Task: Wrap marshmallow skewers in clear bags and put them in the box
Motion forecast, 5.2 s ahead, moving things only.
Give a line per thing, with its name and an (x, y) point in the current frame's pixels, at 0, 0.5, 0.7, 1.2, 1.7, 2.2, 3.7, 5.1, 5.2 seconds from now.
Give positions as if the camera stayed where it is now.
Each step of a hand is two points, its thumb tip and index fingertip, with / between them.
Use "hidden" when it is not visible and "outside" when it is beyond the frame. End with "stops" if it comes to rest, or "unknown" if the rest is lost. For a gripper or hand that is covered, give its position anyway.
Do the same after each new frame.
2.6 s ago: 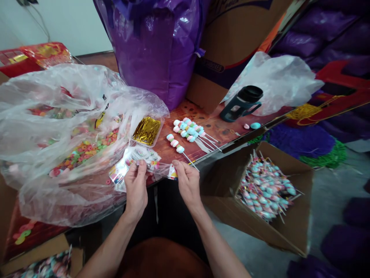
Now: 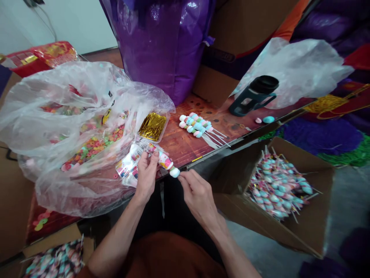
pastel marshmallow skewer: (165, 162) (165, 167) (165, 164) (162, 158) (147, 151) (115, 144) (157, 139) (167, 144) (171, 153)
clear printed candy bag: (157, 155) (156, 157) (158, 156) (159, 155) (147, 150) (115, 143) (157, 138) (167, 143) (171, 151)
gold twist tie: hidden hidden hidden hidden hidden hidden (147, 154) (167, 168) hidden
left hand: (157, 150)/(158, 154) (155, 150)/(155, 151) (162, 153)/(162, 154) (166, 157)/(167, 158) (163, 163)/(168, 160) (125, 155)/(129, 153) (155, 153)/(153, 158) (168, 157)/(168, 160) (164, 155)/(171, 160)
right hand: (183, 176)/(178, 182) (175, 178)/(175, 187) (174, 175)/(175, 181) (173, 176)/(174, 189) (168, 165)/(166, 165) (144, 146)/(142, 154) (160, 155)/(160, 159) (173, 163)/(168, 168) (179, 161)/(176, 168)

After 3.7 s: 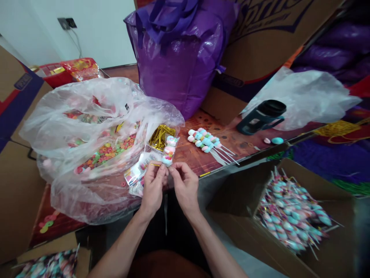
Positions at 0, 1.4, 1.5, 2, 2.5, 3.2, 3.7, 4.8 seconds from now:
pastel marshmallow skewer: (169, 151) (179, 158) (183, 166) (213, 178) hidden hidden hidden hidden
clear printed candy bag: (169, 150) (179, 156) (183, 165) (213, 176) hidden hidden hidden hidden
gold twist tie: (158, 164) (177, 181) hidden hidden hidden hidden hidden hidden
clear printed candy bag: hidden hidden hidden hidden (145, 172) (168, 170) (181, 175) (186, 165)
left hand: (168, 165)/(164, 169) (180, 171)/(179, 173) (177, 168)/(182, 174) (230, 202)/(227, 202) (145, 168)/(147, 164) (168, 164)/(163, 166) (175, 165)/(171, 166) (181, 155)/(173, 162)
right hand: (171, 167)/(171, 171) (184, 176)/(179, 181) (190, 175)/(187, 182) (220, 208)/(211, 219) unknown

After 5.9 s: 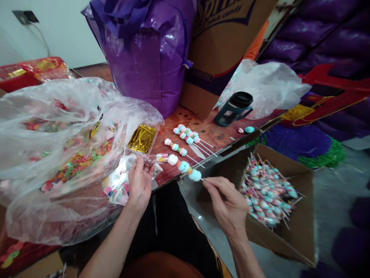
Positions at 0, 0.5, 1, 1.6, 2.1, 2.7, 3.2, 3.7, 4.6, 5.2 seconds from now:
pastel marshmallow skewer: (184, 168) (174, 173) (163, 173) (161, 173) (158, 169) (149, 164) (139, 159) (107, 162) (132, 150) (159, 157)
clear printed candy bag: (150, 160) (159, 167) (155, 168) (153, 167) (155, 167) (150, 165) (141, 161) (104, 161) (131, 148) (158, 156)
gold twist tie: hidden hidden hidden hidden hidden hidden hidden hidden (137, 167) (145, 172)
left hand: (141, 152)/(143, 159) (148, 159)/(149, 161) (156, 162)/(156, 162) (151, 160)/(153, 163) (157, 164)/(160, 166) (156, 165)/(157, 167) (158, 172)/(161, 173) (116, 174)/(119, 169) (129, 165)/(125, 166) (148, 171)/(145, 178)
right hand: (206, 183)/(202, 183) (196, 187)/(193, 190) (183, 189)/(178, 193) (177, 188)/(175, 195) (171, 183)/(170, 193) (169, 180)/(169, 192) (161, 180)/(160, 187) (128, 175)/(130, 184) (145, 171)/(143, 171) (154, 175)/(154, 181)

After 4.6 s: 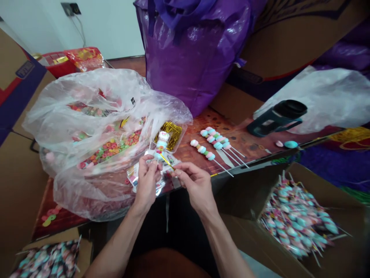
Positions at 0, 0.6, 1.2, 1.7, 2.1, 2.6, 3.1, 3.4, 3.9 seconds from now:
pastel marshmallow skewer: (162, 144) (190, 157) (191, 162) (191, 161) (199, 206) (224, 186) hidden hidden hidden
clear printed candy bag: (162, 143) (191, 155) (192, 161) (192, 159) (199, 208) (224, 185) hidden hidden hidden
gold twist tie: (167, 162) (175, 169) (183, 177) (190, 184) (210, 179) hidden hidden hidden hidden
left hand: (160, 160)/(154, 160) (182, 169)/(174, 175) (188, 177)/(182, 177) (194, 179)/(184, 180) (196, 172)/(206, 186) (235, 212)/(230, 208) (159, 171)/(161, 170) (158, 164)/(161, 163) (149, 162)/(148, 163)
right hand: (175, 168)/(173, 167) (183, 174)/(182, 180) (183, 179)/(186, 184) (193, 185)/(184, 179) (212, 183)/(208, 188) (228, 217)/(218, 216) (267, 207)/(268, 209) (208, 192)/(204, 187) (181, 195)/(176, 192)

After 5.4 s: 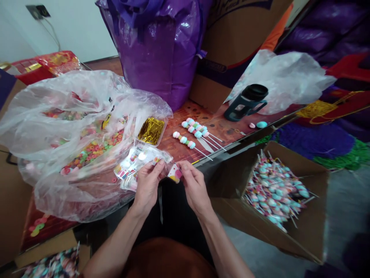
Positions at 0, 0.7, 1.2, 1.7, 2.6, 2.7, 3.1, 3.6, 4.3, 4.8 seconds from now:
pastel marshmallow skewer: (184, 140) (184, 140) (185, 139) (188, 153) (176, 166) (174, 165) (169, 163) (167, 161) (151, 157) (116, 148)
clear printed candy bag: (165, 166) (166, 167) (159, 154) (153, 153) (158, 155) (159, 155) (161, 157) (165, 157) (150, 156) (113, 145)
left hand: (168, 160)/(164, 168) (160, 156)/(157, 160) (148, 145)/(147, 151) (140, 142)/(139, 149) (145, 147)/(145, 152) (150, 147)/(150, 149) (158, 150)/(157, 154) (169, 158)/(166, 158) (160, 164)/(162, 162) (124, 156)/(128, 158)
right hand: (182, 164)/(174, 170) (183, 163)/(186, 181) (197, 145)/(196, 147) (203, 164)/(200, 167) (194, 177)/(191, 181) (193, 177)/(190, 180) (186, 177)/(181, 181) (178, 174)/(178, 182) (166, 165)/(169, 171) (150, 138)/(150, 145)

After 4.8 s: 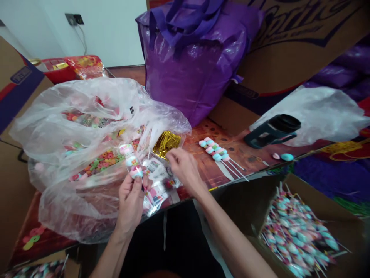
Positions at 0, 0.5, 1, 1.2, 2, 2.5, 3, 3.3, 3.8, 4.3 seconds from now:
pastel marshmallow skewer: (132, 162) (149, 163) (174, 171) (183, 175) (194, 180) (196, 180) (196, 181) (196, 179) (228, 189) (263, 233)
clear printed candy bag: (131, 161) (149, 161) (175, 169) (184, 174) (195, 178) (196, 178) (197, 179) (196, 177) (229, 188) (262, 232)
gold twist tie: hidden hidden (165, 186) (170, 188) (184, 197) (188, 199) (190, 202) (194, 203) hidden hidden
left hand: (143, 176)/(145, 176) (153, 177)/(152, 176) (170, 186)/(163, 183) (177, 193)/(170, 193) (188, 192)/(180, 195) (188, 195)/(185, 204) (194, 198)/(186, 197) (197, 199)/(187, 197) (228, 209)/(218, 202) (276, 249)/(265, 257)
right hand: (168, 155)/(166, 162) (176, 138)/(173, 139) (172, 194)/(171, 198) (179, 195)/(181, 201) (188, 198)/(192, 205) (191, 198)/(193, 206) (190, 196)/(194, 204) (199, 208)/(194, 200) (225, 210)/(218, 216) (276, 253)/(261, 256)

